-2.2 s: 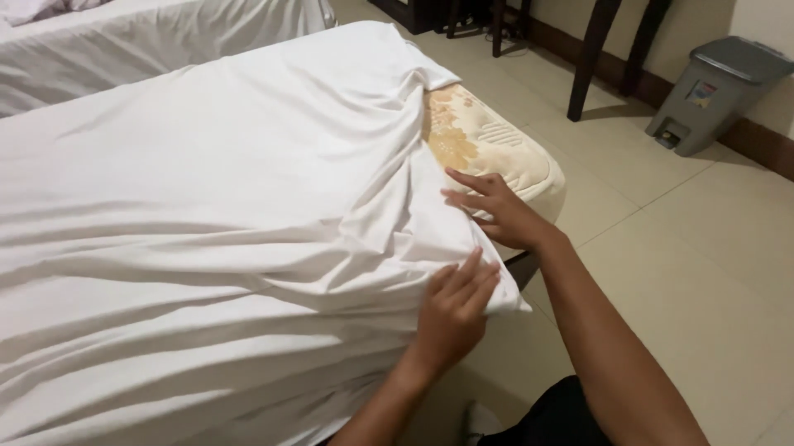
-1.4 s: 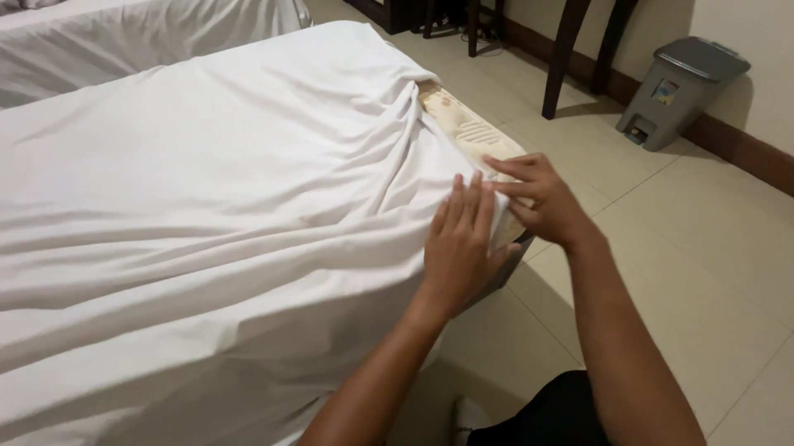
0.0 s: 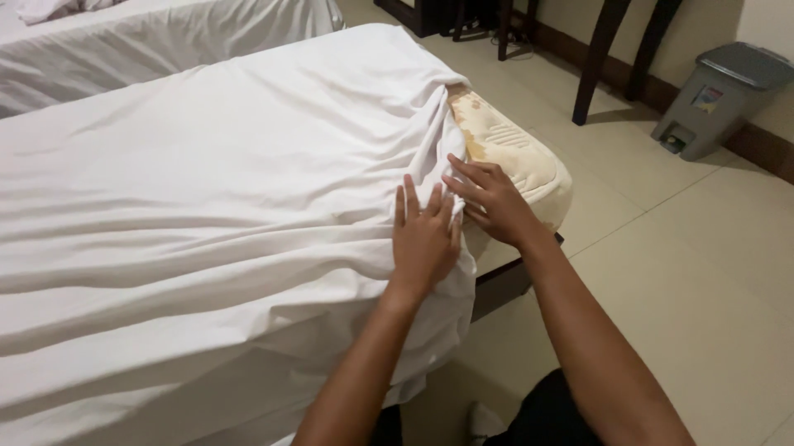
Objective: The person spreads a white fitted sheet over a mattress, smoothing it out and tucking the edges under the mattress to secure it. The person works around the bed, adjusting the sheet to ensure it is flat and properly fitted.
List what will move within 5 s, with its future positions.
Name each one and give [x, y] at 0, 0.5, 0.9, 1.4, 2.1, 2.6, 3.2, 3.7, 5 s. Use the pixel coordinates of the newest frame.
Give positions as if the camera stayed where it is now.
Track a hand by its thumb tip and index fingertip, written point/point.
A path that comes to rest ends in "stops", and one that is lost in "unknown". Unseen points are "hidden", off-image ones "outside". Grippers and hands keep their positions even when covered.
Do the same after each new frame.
white bed sheet: [236, 235] [257, 222] [274, 211] [275, 214] [281, 204] [280, 203] [213, 220] [132, 250] outside
left hand: [458, 216]/[449, 188] [525, 216]/[527, 183] [580, 222]/[586, 193] [541, 234]/[538, 199] [527, 239]/[522, 194] [510, 243]/[500, 199] [275, 286]/[247, 243] [123, 335]/[124, 317] outside
right hand: [467, 208]/[443, 177] [539, 186]/[525, 175] [611, 184]/[602, 165] [553, 211]/[549, 179] [580, 197]/[581, 191] [564, 196]/[576, 181] [332, 289]/[323, 248] [187, 328]/[182, 274] [97, 406]/[74, 396]

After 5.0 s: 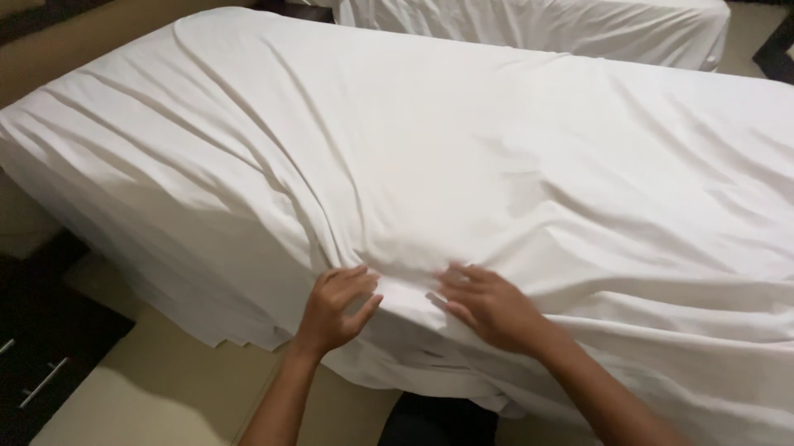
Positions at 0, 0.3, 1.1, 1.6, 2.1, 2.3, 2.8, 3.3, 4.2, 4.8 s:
white bed sheet: [422, 198] [408, 191] [401, 186] [412, 229] [410, 256] [409, 269] [411, 286] [394, 284] [361, 281] [360, 281]
left hand: [377, 297]/[375, 287] [364, 224]/[355, 201] [357, 227]/[351, 202] [357, 291]/[328, 258] [394, 347]/[362, 313] [406, 363]/[372, 328] [409, 375]/[375, 342] [383, 369]/[360, 346] [287, 327]/[248, 312] [272, 349]/[242, 331]
right hand: [444, 312]/[430, 293] [434, 258]/[429, 229] [371, 228]/[364, 199] [369, 286]/[363, 255] [383, 322]/[377, 288] [392, 337]/[385, 301] [396, 352]/[388, 315] [380, 336]/[373, 297] [286, 312]/[284, 310] [299, 333]/[274, 311]

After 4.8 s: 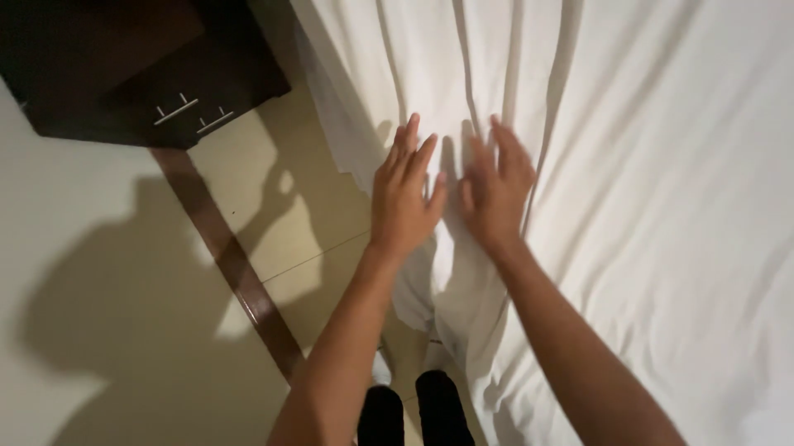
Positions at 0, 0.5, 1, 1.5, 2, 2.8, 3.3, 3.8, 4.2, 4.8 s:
white bed sheet: [583, 198] [576, 204] [591, 206] [590, 212] [599, 217] [587, 209] [585, 199] [591, 191] [612, 168] [611, 181]
left hand: [440, 176]/[432, 135] [430, 143]/[392, 109] [392, 147]/[386, 122] [371, 158]/[363, 126] [403, 184]/[397, 184] [405, 114]/[408, 107] [324, 129]/[323, 134] [369, 159]/[366, 156] [371, 183]/[368, 169] [364, 274]/[345, 207]
right hand: [470, 180]/[471, 140] [514, 125]/[514, 121] [427, 201]/[425, 199] [418, 222]/[409, 189] [431, 236]/[425, 198] [433, 183]/[476, 118] [422, 200]/[471, 110] [454, 163]/[462, 121] [451, 209]/[444, 170] [547, 289]/[577, 218]

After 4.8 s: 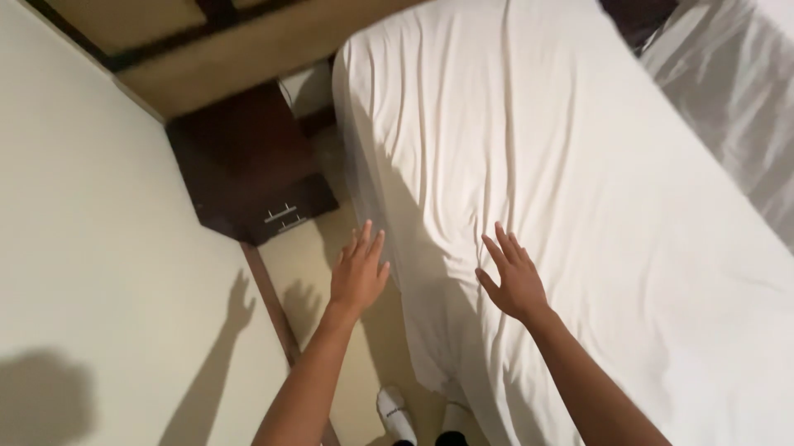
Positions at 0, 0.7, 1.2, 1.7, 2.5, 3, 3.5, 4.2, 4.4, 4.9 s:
white bed sheet: [558, 235] [558, 235] [558, 235] [558, 235] [558, 235] [558, 235] [558, 235] outside outside outside
left hand: [386, 264]/[379, 230] [397, 305]/[388, 264] [420, 403]/[399, 358] outside/[405, 412] outside outside outside outside outside outside
right hand: [477, 272]/[484, 234] [554, 306]/[570, 264] [624, 386]/[639, 334] [654, 435]/[680, 376] outside outside outside outside outside outside

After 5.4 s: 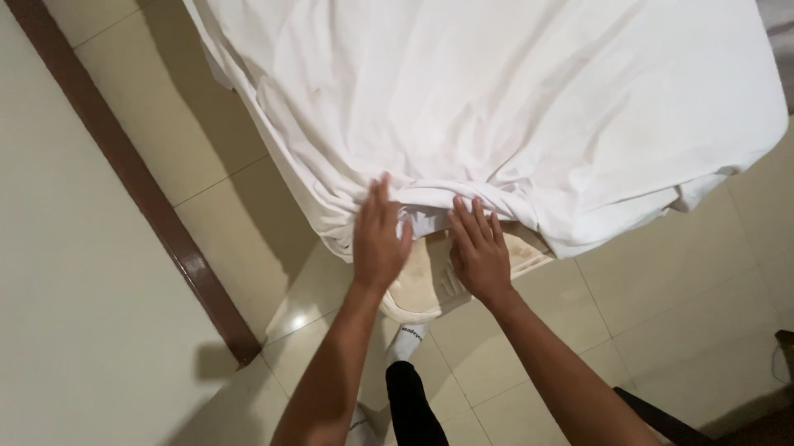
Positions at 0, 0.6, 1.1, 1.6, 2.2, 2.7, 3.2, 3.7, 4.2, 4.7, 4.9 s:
white bed sheet: [484, 105] [485, 110] [493, 136] [504, 185] [496, 173] [483, 146] [479, 142] [480, 160] [507, 168] [544, 146] [542, 138]
left hand: [406, 218]/[398, 204] [414, 216]/[420, 189] [428, 279]/[440, 255] [434, 334]/[445, 309] [424, 281]/[428, 248] [419, 222]/[409, 190] [441, 265]/[441, 217] [462, 279]/[449, 230] [471, 334]/[480, 303] [476, 366]/[475, 349] [480, 373]/[475, 358]
right hand: [460, 240]/[452, 211] [445, 215]/[437, 180] [466, 272]/[456, 245] [478, 332]/[466, 305] [467, 337]/[477, 304] [450, 268]/[450, 221] [462, 261]/[453, 214] [475, 275]/[466, 247] [497, 343]/[500, 313] [508, 388]/[495, 364] [514, 412]/[501, 391]

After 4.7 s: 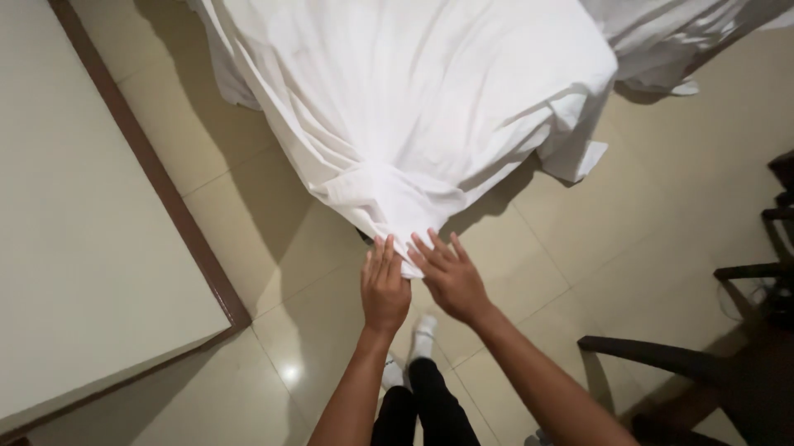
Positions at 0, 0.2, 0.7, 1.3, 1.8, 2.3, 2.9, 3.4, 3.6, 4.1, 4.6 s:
white bed sheet: [416, 99] [404, 91] [404, 101] [410, 84] [387, 90] [385, 97] [403, 94] [411, 86] stops
left hand: [403, 265]/[399, 252] [404, 266]/[398, 254] [347, 251]/[333, 238] [334, 317]/[299, 304] [280, 327]/[262, 318] [267, 328]/[245, 307] [269, 367]/[247, 356] [295, 354]/[267, 333] [314, 342]/[287, 317] [369, 303]/[352, 270] [417, 237]/[404, 204]
right hand: [426, 276]/[409, 250] [427, 284]/[409, 259] [432, 291]/[412, 273] [366, 349]/[333, 294] [318, 339]/[279, 326] [341, 329]/[295, 315] [325, 349]/[295, 323] [373, 312]/[353, 278] [408, 295]/[396, 257] [491, 276]/[492, 233] [536, 222]/[542, 181]

